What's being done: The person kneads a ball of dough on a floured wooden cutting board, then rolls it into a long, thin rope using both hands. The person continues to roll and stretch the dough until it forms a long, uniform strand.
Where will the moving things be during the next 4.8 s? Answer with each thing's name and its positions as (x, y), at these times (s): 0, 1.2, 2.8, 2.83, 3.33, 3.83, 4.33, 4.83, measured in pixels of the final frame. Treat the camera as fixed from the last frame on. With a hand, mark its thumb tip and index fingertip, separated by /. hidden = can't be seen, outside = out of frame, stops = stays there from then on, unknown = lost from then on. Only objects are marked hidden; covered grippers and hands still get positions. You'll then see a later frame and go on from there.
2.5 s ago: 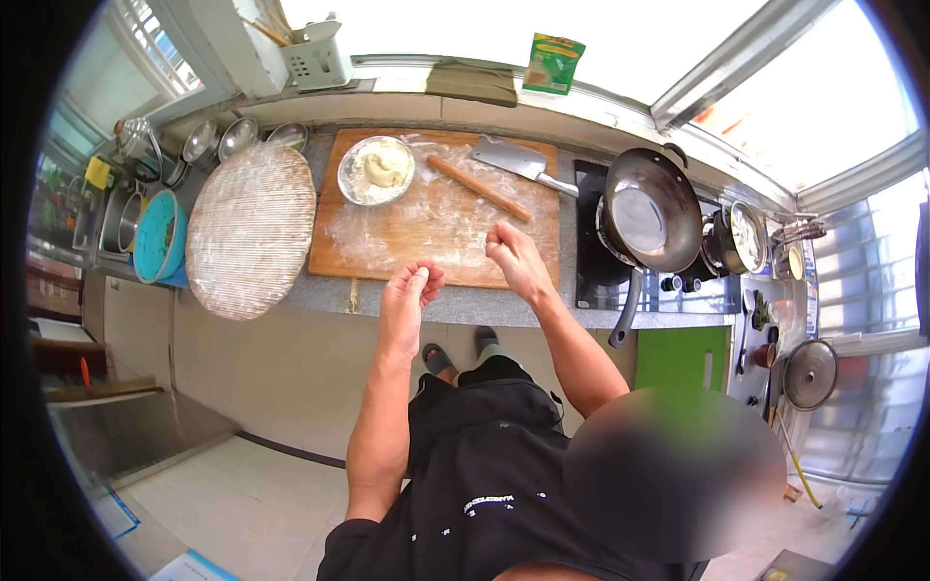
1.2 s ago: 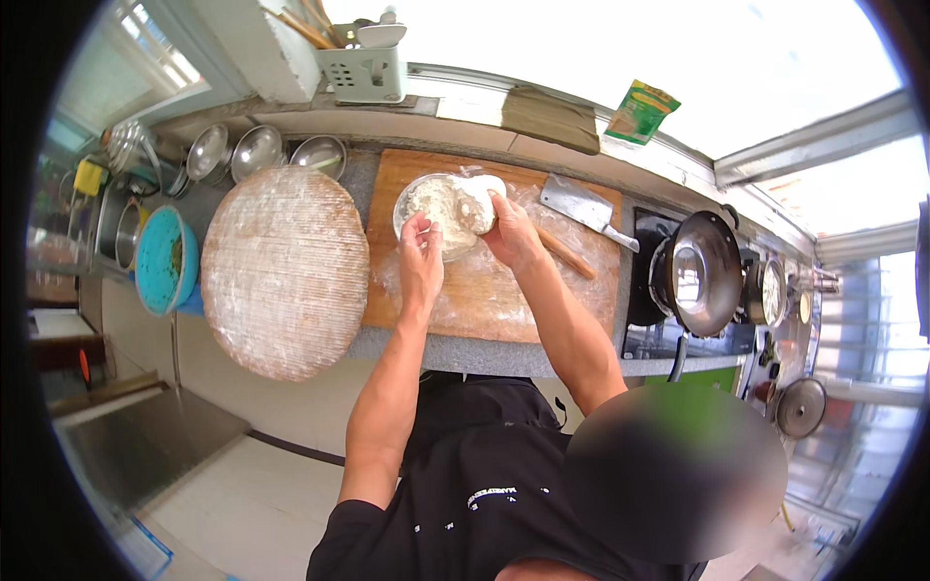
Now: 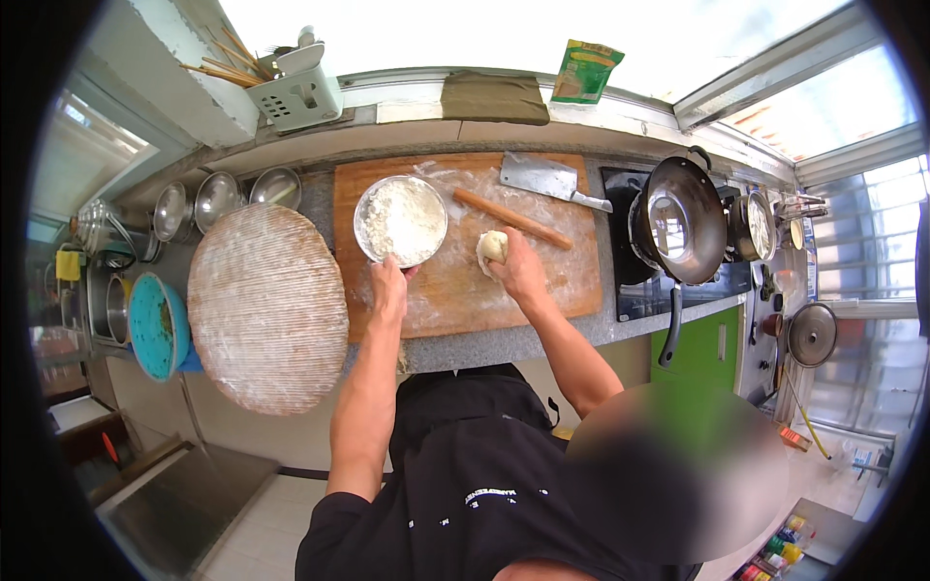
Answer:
white dough: (493, 248) (480, 265) (459, 250) (459, 250) (456, 242) (461, 263) (456, 246) (514, 255)
bowl of flour: (400, 222) (356, 223) (259, 253) stops
wooden rolling pin: (511, 218) (511, 218) (477, 186) (472, 183) (461, 175) stops
left hand: (392, 252)/(400, 244) (350, 256)/(364, 247) (459, 273)/(415, 245) (462, 270)/(418, 242) (455, 264)/(441, 229) (471, 286)/(445, 251) (435, 236)/(452, 246) (461, 254)/(453, 237)
right hand: (493, 263)/(504, 231) (431, 192)/(434, 196) (496, 202)/(495, 189) (491, 197)/(489, 184) (460, 188)/(457, 185) (457, 259)/(462, 242) (450, 245)/(459, 224) (518, 252)/(517, 232)

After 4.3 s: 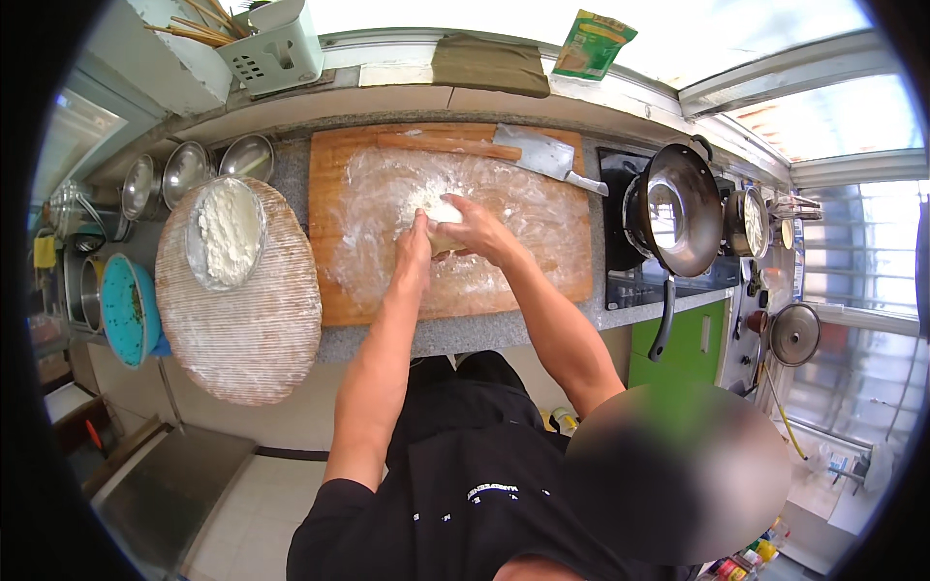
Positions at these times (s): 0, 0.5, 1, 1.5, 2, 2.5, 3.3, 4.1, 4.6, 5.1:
white dough: (442, 222) (504, 234) (508, 231) (499, 228) (495, 236) (505, 228) (501, 239) (505, 225) (516, 237) (512, 225)
left hand: (419, 209)/(437, 220) (446, 230)/(438, 211) (461, 236)/(462, 205) (482, 253)/(479, 214) (472, 256)/(466, 224) (488, 221)/(496, 228) (499, 220)/(481, 235) (499, 247)/(484, 227) (506, 252)/(498, 237) (488, 247)/(478, 228)
right hand: (435, 221)/(445, 198) (508, 231)/(508, 209) (482, 224)/(495, 220) (499, 202)/(509, 208) (475, 240)/(490, 229) (517, 204)/(506, 209) (501, 201)/(494, 201) (508, 180)/(494, 190) (523, 180)/(511, 192) (500, 184)/(500, 192)

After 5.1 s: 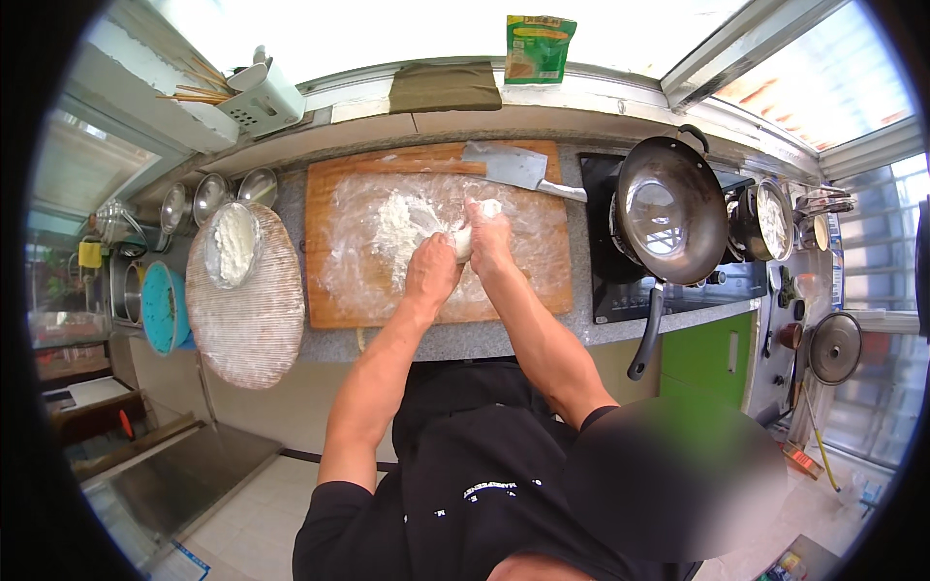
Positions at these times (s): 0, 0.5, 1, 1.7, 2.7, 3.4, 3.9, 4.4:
white dough: (465, 237) (460, 234) (464, 227) (466, 228) (468, 221) (474, 234) (489, 237) (499, 216)
left hand: (459, 261)/(449, 244) (458, 255)/(450, 237) (468, 244)/(461, 216) (458, 243)/(455, 228) (450, 239)/(448, 217) (455, 252)/(463, 233) (479, 251)/(476, 234) (476, 243)/(471, 237)
right hand: (465, 200)/(469, 208) (457, 195)/(460, 200) (482, 188)/(472, 201) (495, 181)/(483, 201) (470, 193)/(467, 198) (499, 192)/(493, 208) (510, 194)/(500, 211) (491, 196)/(482, 209)

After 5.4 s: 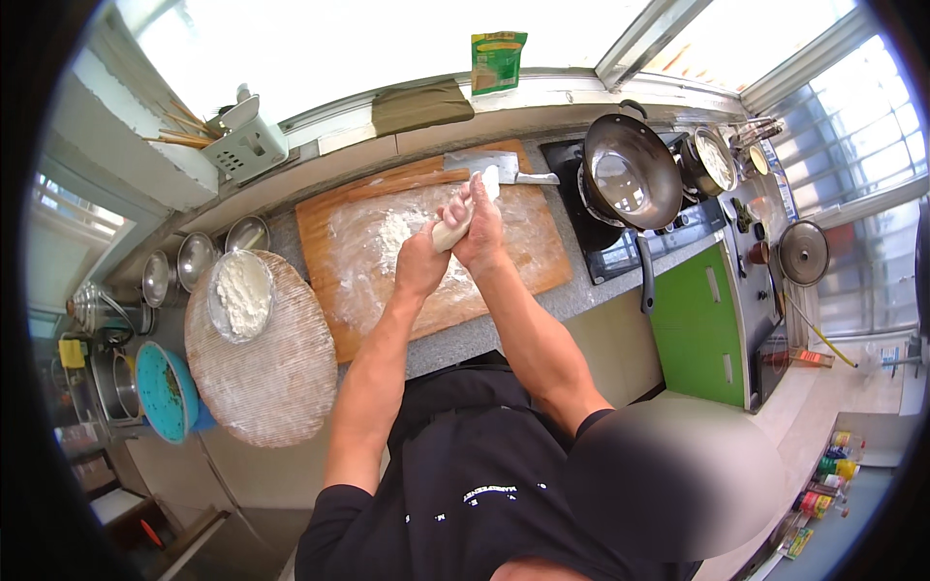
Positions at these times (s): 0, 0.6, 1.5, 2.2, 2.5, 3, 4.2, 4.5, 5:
white dough: (461, 218) (448, 215) (456, 211) (462, 214) (465, 232) (469, 227) (425, 207) (444, 213) (439, 189)
left hand: (454, 238)/(444, 223) (443, 238)/(435, 221) (448, 241)/(432, 220) (452, 248)/(436, 228) (454, 256)/(444, 237) (454, 253)/(447, 239) (428, 170)/(435, 193) (438, 161)/(441, 179) (458, 159)/(458, 172)
right hand: (476, 176)/(465, 196) (451, 180)/(444, 197) (445, 186)/(447, 194) (454, 194)/(454, 202) (474, 198)/(476, 208) (479, 197)/(474, 203) (440, 259)/(439, 253) (433, 251)/(433, 241) (429, 234)/(430, 223)

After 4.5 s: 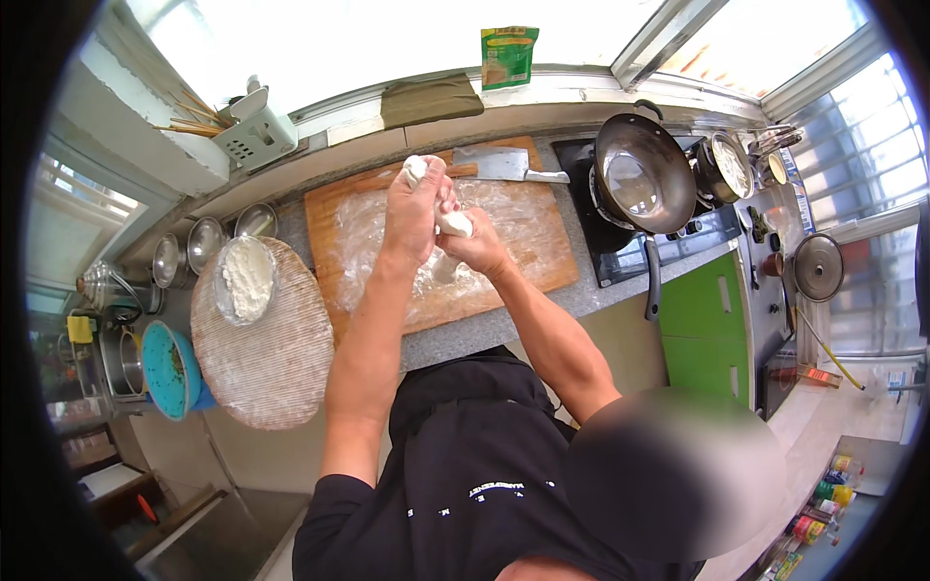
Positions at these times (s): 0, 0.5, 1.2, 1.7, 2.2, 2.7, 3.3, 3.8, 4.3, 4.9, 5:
white dough: (442, 208) (437, 183) (407, 188) (415, 193) (403, 193) (401, 200) (400, 201) (402, 200) stops
left hand: (434, 155)/(438, 173) (454, 153)/(455, 166) (400, 157)/(411, 182) (442, 182)/(442, 190) (414, 170)/(415, 174) (408, 174)/(410, 180) (408, 177)/(410, 185) (414, 179)/(408, 183) (396, 172)/(399, 177) (391, 164)/(398, 166) (397, 165)/(402, 170)
right hand: (431, 245)/(432, 235) (427, 227)/(429, 217) (430, 224)/(438, 228) (438, 244)/(432, 219) (426, 223)/(431, 215) (423, 225)/(431, 221) (424, 224)/(433, 221) (426, 223)/(438, 223) (427, 238)/(433, 235) (428, 230)/(438, 226) (430, 227)/(441, 224)

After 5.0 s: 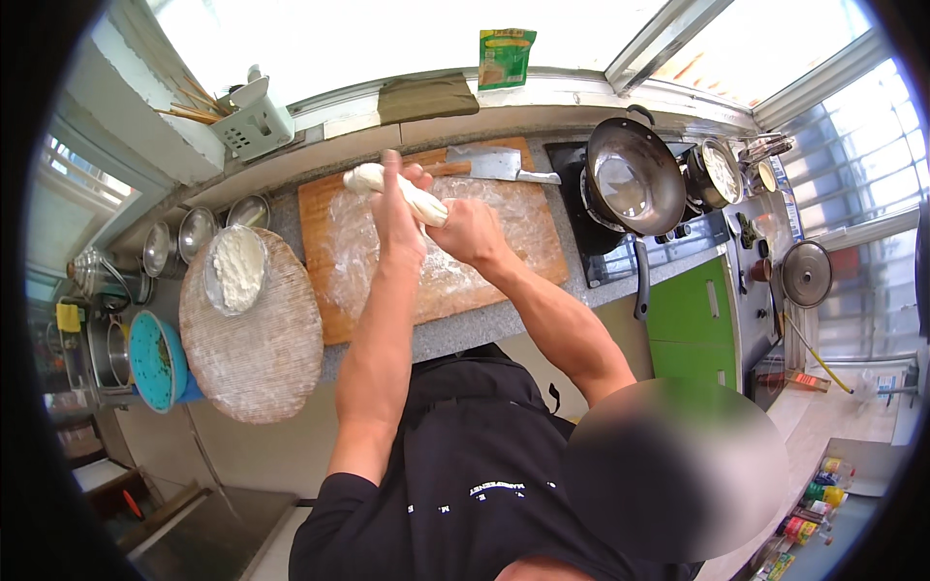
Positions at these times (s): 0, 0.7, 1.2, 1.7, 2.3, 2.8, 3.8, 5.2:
white dough: (404, 192) (402, 184) (409, 206) (409, 223) (427, 247) (438, 238) (450, 227) (427, 206)
left hand: (395, 157)/(399, 163) (399, 157)/(405, 162) (391, 171)/(399, 195) (380, 179)/(383, 205) (401, 215)/(400, 240) (416, 199)/(430, 201) (386, 186)/(406, 201) (402, 172)/(415, 187)
right hand: (424, 221)/(435, 219) (439, 212)/(451, 216) (434, 250)/(436, 236) (442, 252)/(445, 235) (449, 267)/(462, 257) (458, 262)/(466, 251) (487, 250)/(487, 236) (436, 237)/(435, 226)

